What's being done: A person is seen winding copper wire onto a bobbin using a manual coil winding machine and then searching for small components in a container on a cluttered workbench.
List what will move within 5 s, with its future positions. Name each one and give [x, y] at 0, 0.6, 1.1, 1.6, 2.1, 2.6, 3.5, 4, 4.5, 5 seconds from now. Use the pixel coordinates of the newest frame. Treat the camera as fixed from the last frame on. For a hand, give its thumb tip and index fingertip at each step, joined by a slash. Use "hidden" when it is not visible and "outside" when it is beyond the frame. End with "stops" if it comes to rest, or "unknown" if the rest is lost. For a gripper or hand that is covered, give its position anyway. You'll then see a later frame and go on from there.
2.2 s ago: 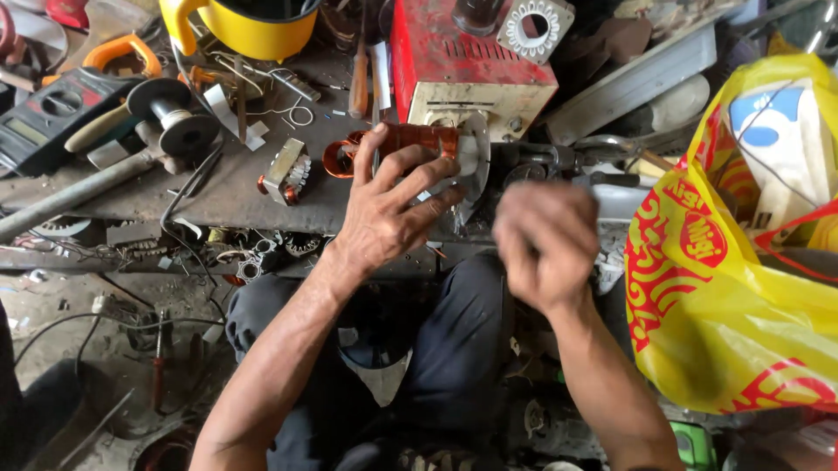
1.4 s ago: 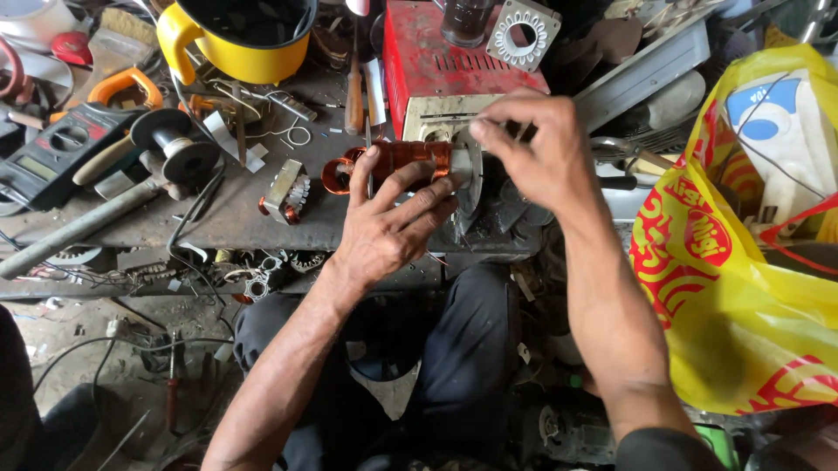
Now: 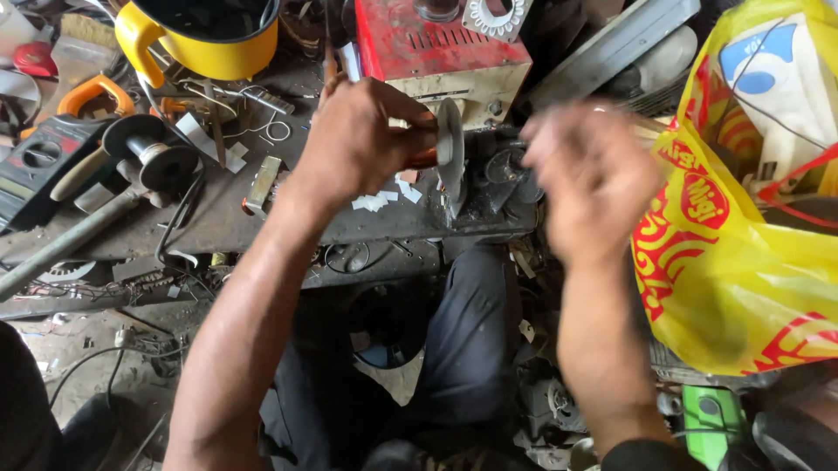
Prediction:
copper wire coil on bobbin: [416, 147] [395, 160] [397, 162] [398, 161] [399, 161] [405, 160] [407, 161] [406, 162] [397, 156] [397, 156]
small piece of white tape: [445, 205] [439, 224] [431, 266] [499, 260] [564, 255] hidden hidden hidden hidden hidden
left hand: [430, 138]/[433, 122] [416, 136]/[426, 117] [421, 136]/[429, 118] [417, 135]/[427, 117] [416, 136]/[428, 116] [419, 132]/[429, 114] [415, 136]/[426, 120] [414, 135]/[432, 121] [441, 196]/[444, 187] [451, 249]/[465, 236]
right hand: [543, 143]/[554, 117] [439, 227]/[438, 225] [432, 275]/[430, 276] [468, 292]/[487, 286] [566, 249]/[582, 241] [566, 254]/[569, 218] [444, 204]/[471, 166] [447, 227]/[433, 211] [450, 238]/[438, 239] [458, 277]/[445, 268]

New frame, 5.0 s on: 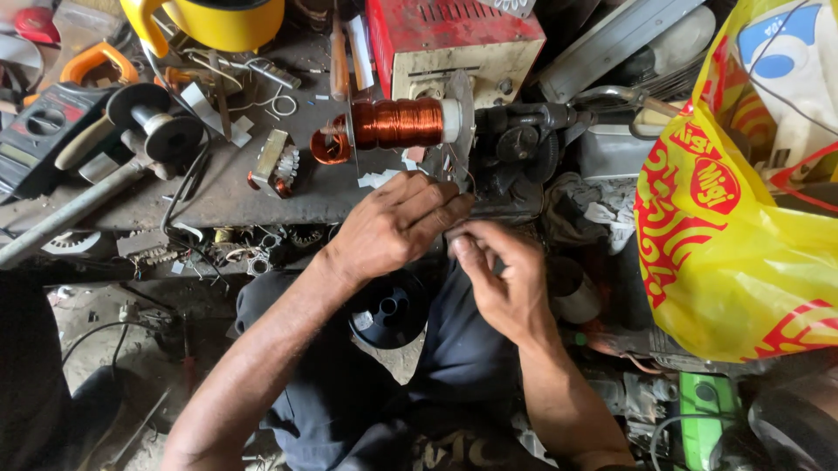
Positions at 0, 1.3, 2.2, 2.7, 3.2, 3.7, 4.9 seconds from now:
copper wire coil on bobbin: [401, 123] [401, 123] [402, 128] [394, 128] [388, 123] [394, 121] [387, 95]
left hand: [454, 214]/[469, 203] [449, 190]/[452, 190] [360, 161]/[363, 147] [356, 120]/[342, 95] [426, 157]/[411, 110] [440, 125]/[421, 103] [428, 98]/[415, 71]
right hand: [460, 246]/[448, 238] [451, 227]/[439, 242] [474, 177]/[482, 173] [470, 143]/[460, 134] [472, 88]/[471, 105] [460, 76]/[460, 66] [490, 53]/[499, 43]

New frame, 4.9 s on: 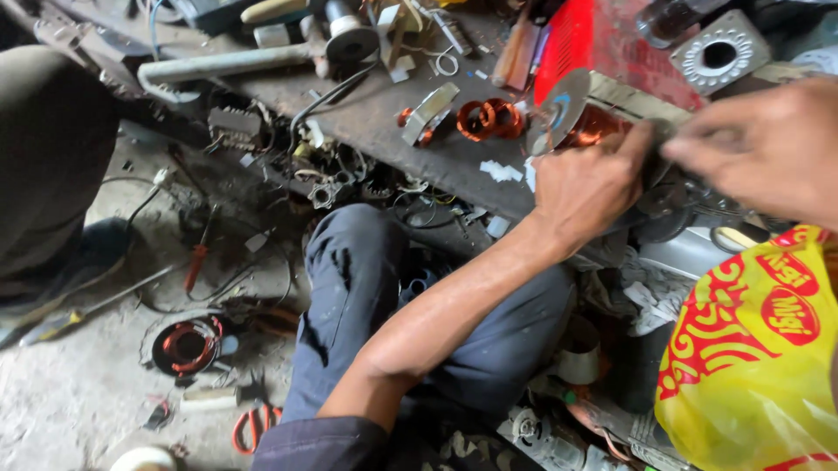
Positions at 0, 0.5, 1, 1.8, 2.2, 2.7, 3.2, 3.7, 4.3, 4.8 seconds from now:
copper wire coil on bobbin: [596, 128] [592, 127] [562, 161] hidden hidden hidden hidden hidden hidden hidden
beige plastic parts container: hidden hidden hidden hidden hidden [511, 279] [511, 279] [542, 358] [570, 385] [526, 353]
ball of white thread: hidden hidden hidden hidden hidden [572, 352] [572, 352] [572, 352] [565, 409] [527, 365]
left hand: [630, 150]/[635, 124] [623, 146]/[619, 134] [498, 291]/[495, 243] [319, 432]/[263, 395] [329, 424]/[260, 386] [229, 416]/[278, 387] [306, 354]/[310, 351] [366, 357]/[312, 330] [549, 389]/[540, 321] [510, 366]/[508, 308]

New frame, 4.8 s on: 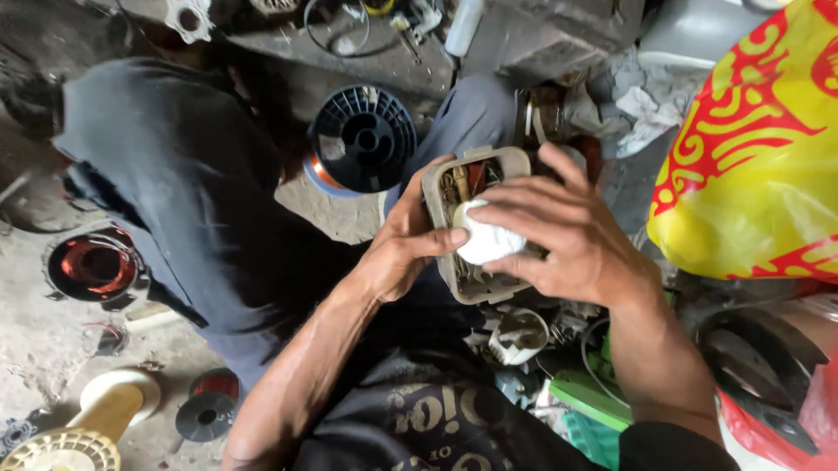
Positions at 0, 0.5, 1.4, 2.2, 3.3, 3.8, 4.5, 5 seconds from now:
beige plastic parts container: [479, 222] [442, 188] [403, 155] [386, 149] [387, 157] [390, 171] [364, 195] [329, 146]
ball of white thread: [488, 232] [442, 317] [407, 307] stops
bunch of wrenches and hex keys: hidden [437, 209] hidden [383, 183] [504, 130] [541, 129] outside [523, 11]
left hand: [458, 244]/[454, 160] [379, 188]/[401, 153] [361, 198]/[354, 133] [351, 185]/[327, 133] [316, 177]/[332, 136] [302, 187]/[344, 150] [297, 191]/[376, 194] [194, 196]/[237, 157]
right hand: [489, 271]/[480, 217] [459, 345]/[436, 303] [372, 220]/[372, 167] [368, 211]/[377, 190] [514, 92]/[487, 122] [559, 84]/[532, 104] outside outside

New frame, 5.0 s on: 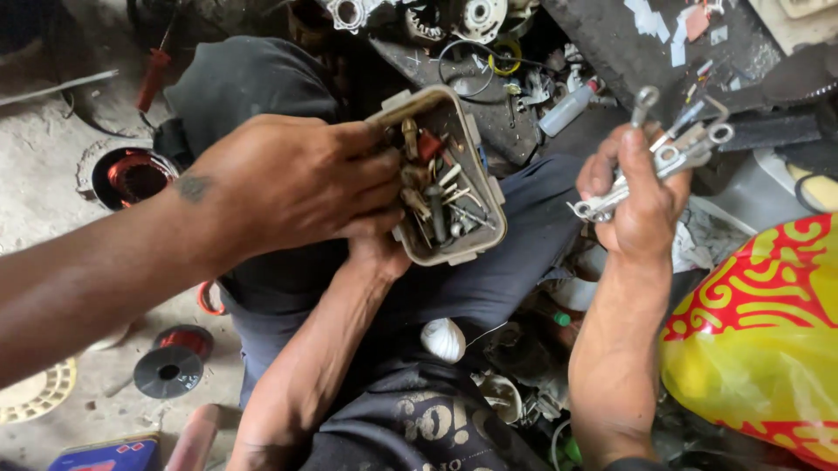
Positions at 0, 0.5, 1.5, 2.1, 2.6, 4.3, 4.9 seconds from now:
beige plastic parts container: [439, 177] [429, 167] [435, 167] [427, 165] [385, 161] [378, 174] [373, 179]
bunch of wrenches and hex keys: [651, 164] [651, 182] [656, 188] [656, 186] [640, 194] [626, 175] [617, 182]
left hand: [331, 161]/[379, 149] [373, 202]/[399, 198] [389, 171]/[435, 181] [388, 146]/[406, 175] [325, 140]/[333, 149] [354, 193]/[398, 198] [348, 198]/[378, 196]
right hand: [633, 137]/[641, 114] [643, 158]/[634, 166] [648, 165]/[640, 170] [648, 162]/[634, 173] [624, 167]/[619, 167] [613, 148]/[597, 160] [601, 157]/[589, 167]

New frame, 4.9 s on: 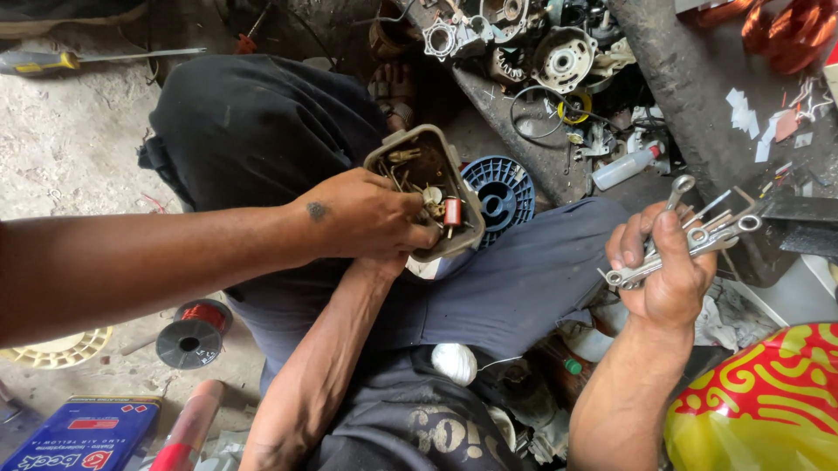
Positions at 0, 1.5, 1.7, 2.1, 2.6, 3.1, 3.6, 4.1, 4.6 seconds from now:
beige plastic parts container: [426, 192] [425, 190] [423, 196] [420, 193] [426, 188] [428, 185] [438, 191] [440, 192] [447, 188]
bunch of wrenches and hex keys: [681, 246] [681, 239] [680, 240] [695, 243] [697, 244] [697, 245] [695, 247] [697, 243] [705, 246]
left hand: [397, 205]/[426, 209] [386, 206]/[405, 192] [392, 232]/[391, 233] [368, 188]/[376, 179] [383, 236]/[417, 234] [382, 227]/[401, 235] [401, 211]/[417, 214] [391, 200]/[399, 199] [400, 217]/[422, 192]
right hand: [669, 217]/[653, 225] [685, 219]/[658, 229] [683, 224]/[657, 232] [697, 224]/[672, 233] [700, 223]/[674, 233] [702, 225]/[675, 237] [703, 227]/[676, 238] [709, 222]/[678, 235] [713, 227]/[683, 236]

